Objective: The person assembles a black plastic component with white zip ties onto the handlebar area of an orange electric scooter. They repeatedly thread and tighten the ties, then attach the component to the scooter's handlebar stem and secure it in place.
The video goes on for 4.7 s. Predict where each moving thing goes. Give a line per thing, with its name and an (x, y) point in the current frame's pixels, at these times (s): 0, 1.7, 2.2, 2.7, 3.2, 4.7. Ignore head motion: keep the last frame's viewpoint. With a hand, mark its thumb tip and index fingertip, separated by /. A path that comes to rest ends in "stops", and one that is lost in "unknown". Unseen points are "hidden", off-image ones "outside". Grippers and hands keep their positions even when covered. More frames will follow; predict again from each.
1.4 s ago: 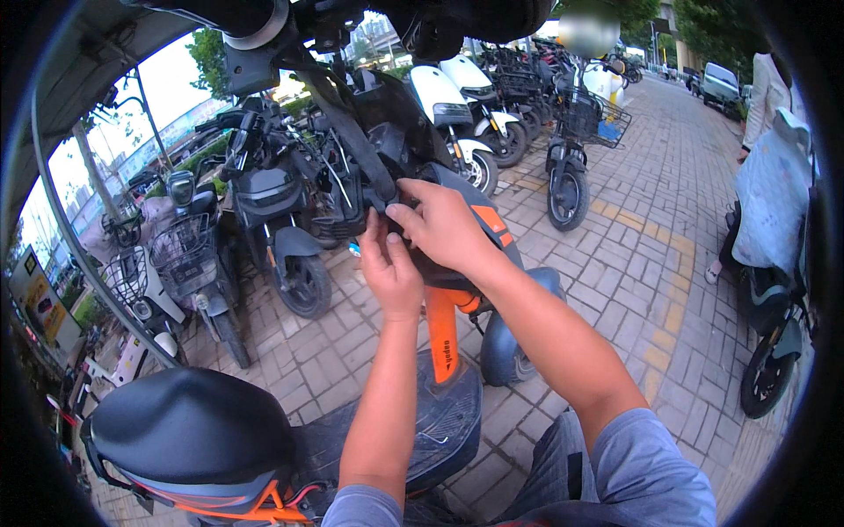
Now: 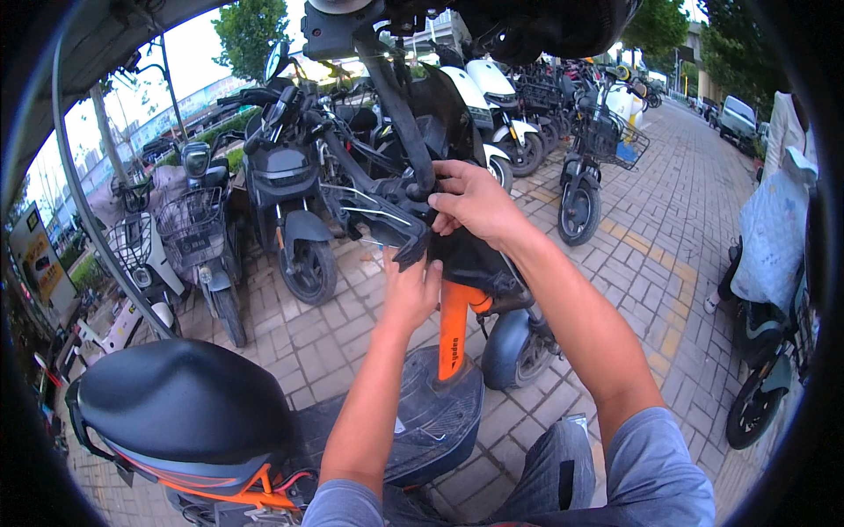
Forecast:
black plastic cover with white strips: (376, 217) hidden (409, 241) stops
small silver bolt: hidden (391, 384) (391, 384) (395, 381) hidden (475, 216)
left hand: (435, 265)/(425, 233) (392, 413)/(392, 409) (401, 405)/(401, 413) (378, 382)/(386, 388) (381, 384)/(386, 387) (385, 250)/(410, 277)
right hand: (434, 199)/(426, 172) (423, 426)/(422, 425) (419, 418)/(422, 414) (393, 370)/(397, 369) (393, 382)/(394, 385) (483, 207)/(476, 205)

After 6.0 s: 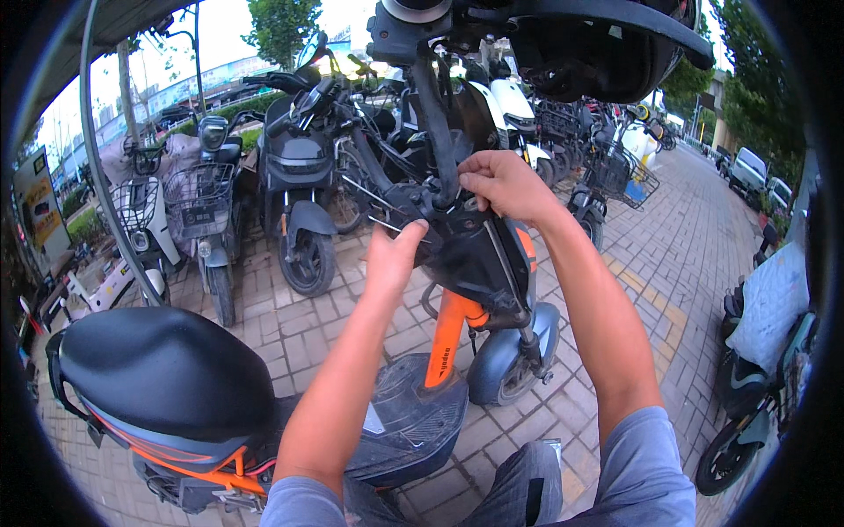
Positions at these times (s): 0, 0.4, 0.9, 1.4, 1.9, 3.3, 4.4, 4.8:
left hand: (421, 222)/(412, 213) (419, 221)/(412, 213) (418, 219)/(409, 218) (422, 224)/(417, 215) (429, 229)/(417, 218) (430, 223)/(425, 216) (441, 227)/(436, 224) (438, 225)/(435, 226)
right hand: (463, 181)/(459, 179) (463, 169)/(457, 166) (472, 162)/(470, 158) (468, 172)/(466, 162) (463, 167)/(464, 162) (470, 166)/(464, 172) (463, 161)/(459, 162) (460, 163)/(461, 163)

